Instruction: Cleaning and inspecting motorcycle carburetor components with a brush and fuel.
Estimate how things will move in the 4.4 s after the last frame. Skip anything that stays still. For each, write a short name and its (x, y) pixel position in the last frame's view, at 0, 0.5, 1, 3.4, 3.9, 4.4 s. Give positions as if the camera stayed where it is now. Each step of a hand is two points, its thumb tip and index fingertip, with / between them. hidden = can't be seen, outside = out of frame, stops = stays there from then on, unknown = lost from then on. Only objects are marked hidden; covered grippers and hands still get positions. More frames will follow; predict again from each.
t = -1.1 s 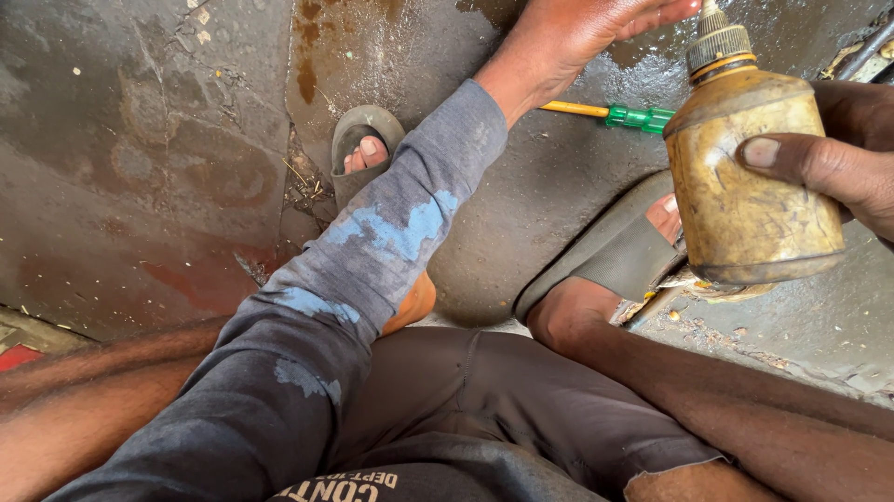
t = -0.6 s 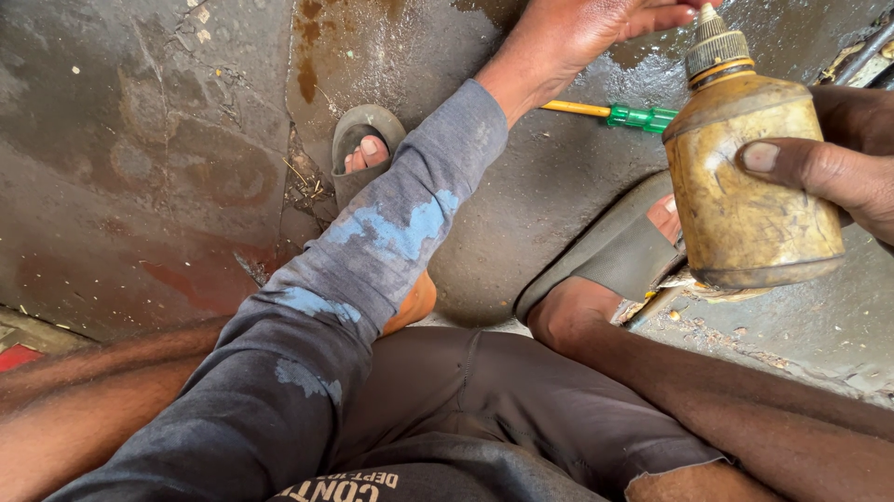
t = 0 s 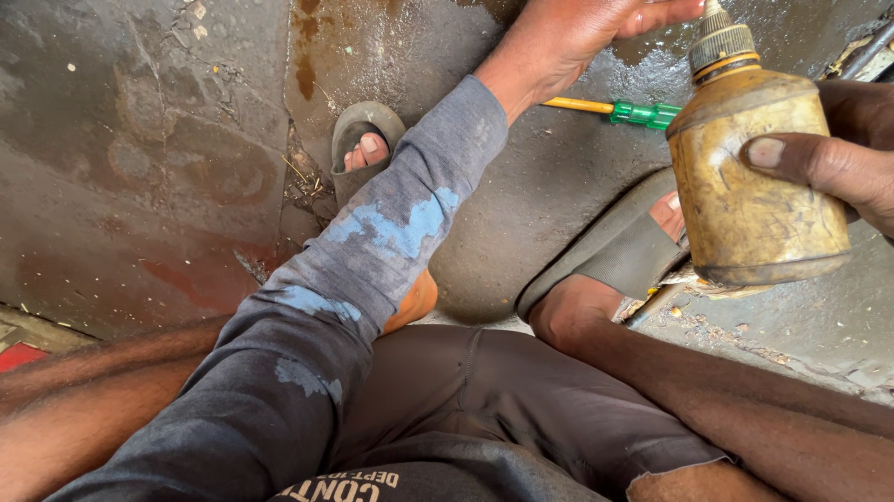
yellow plastic squeeze bottle: (754, 172) (756, 170) (757, 168) (780, 140) (783, 180) (783, 185)
long brass carburetor jet: hidden hidden hidden outside (794, 46) (815, 61)
small brass carburetor jet: hidden hidden hidden hidden (746, 6) (772, 8)
left hand: outside/(652, 18) outside (663, 2)/outside (701, 17)/outside (756, 113)/(823, 11) (761, 146)/(840, 20)
right hand: (750, 153)/(757, 121) (754, 152)/(759, 120) (757, 154)/(750, 121) (782, 149)/(761, 112) (788, 188)/(800, 127) (784, 196)/(800, 130)

